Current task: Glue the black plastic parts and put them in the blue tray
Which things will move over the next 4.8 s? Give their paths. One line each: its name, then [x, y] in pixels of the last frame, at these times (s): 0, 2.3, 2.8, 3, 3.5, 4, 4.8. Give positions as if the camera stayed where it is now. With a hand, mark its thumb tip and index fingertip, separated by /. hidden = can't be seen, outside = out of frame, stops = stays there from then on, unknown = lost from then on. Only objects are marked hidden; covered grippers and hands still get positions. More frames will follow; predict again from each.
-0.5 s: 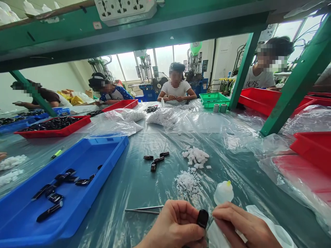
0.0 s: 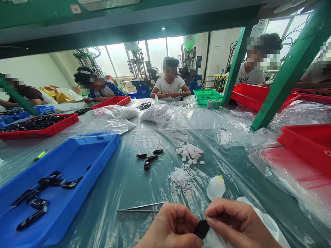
black plastic part: [147, 165] [147, 165] [161, 182] [168, 193] [200, 234] [196, 225] [190, 211]
left hand: [205, 246]/[201, 236] outside [152, 168]/[149, 163] [152, 172]/[150, 169] outside [201, 244]/[203, 238] [200, 225]/[196, 217]

